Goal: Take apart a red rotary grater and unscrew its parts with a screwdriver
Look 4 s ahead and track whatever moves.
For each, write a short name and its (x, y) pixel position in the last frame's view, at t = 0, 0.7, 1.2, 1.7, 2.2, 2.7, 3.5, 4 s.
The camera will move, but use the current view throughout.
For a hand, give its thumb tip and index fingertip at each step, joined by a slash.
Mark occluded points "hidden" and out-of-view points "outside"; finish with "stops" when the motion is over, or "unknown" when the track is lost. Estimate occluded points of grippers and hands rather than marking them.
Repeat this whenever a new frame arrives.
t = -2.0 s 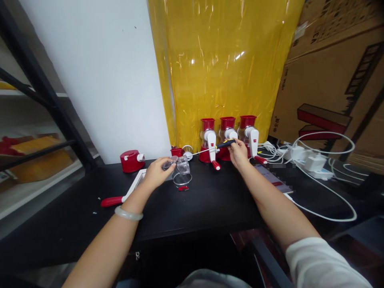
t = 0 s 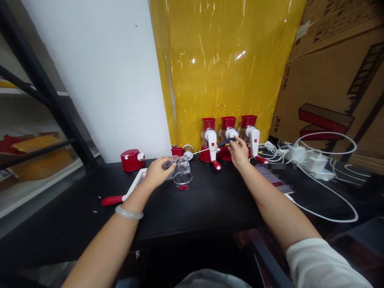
right hand: (230, 140)/(235, 137) (230, 141)/(235, 137) (230, 142)/(235, 137) (230, 139)/(233, 139) (232, 139)/(230, 143) unknown

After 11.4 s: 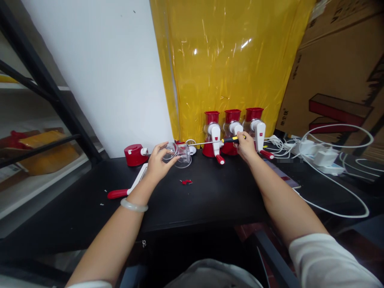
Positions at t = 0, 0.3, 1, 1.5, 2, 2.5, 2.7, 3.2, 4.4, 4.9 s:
black and yellow screwdriver: (218, 141) (218, 142) (218, 142) (218, 142) (217, 141) (218, 141) (218, 140) (218, 140) (218, 153) (215, 155)

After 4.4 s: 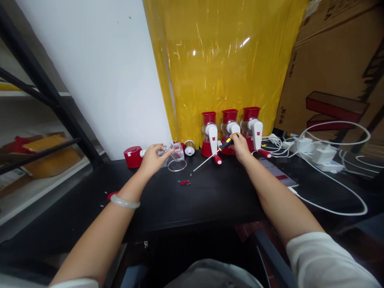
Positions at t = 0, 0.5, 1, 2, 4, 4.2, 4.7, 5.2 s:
small silver screw: (191, 174) (187, 175) hidden hidden (184, 178) stops
left hand: (173, 151)/(166, 153) (176, 155)/(170, 158) (178, 158)/(174, 156) (183, 167)/(182, 169) (177, 164)/(168, 153) stops

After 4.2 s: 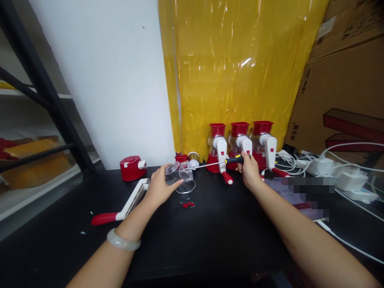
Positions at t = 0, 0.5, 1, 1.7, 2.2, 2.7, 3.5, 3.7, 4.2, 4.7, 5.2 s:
right hand: (241, 150)/(243, 159) (245, 150)/(241, 154) (241, 151)/(240, 153) (245, 150)/(242, 150) (243, 154)/(240, 149) (241, 150)/(239, 153) (245, 148)/(238, 155) (241, 150)/(238, 154) (246, 156)/(242, 152) (248, 149)/(240, 153) (239, 156)/(237, 156)

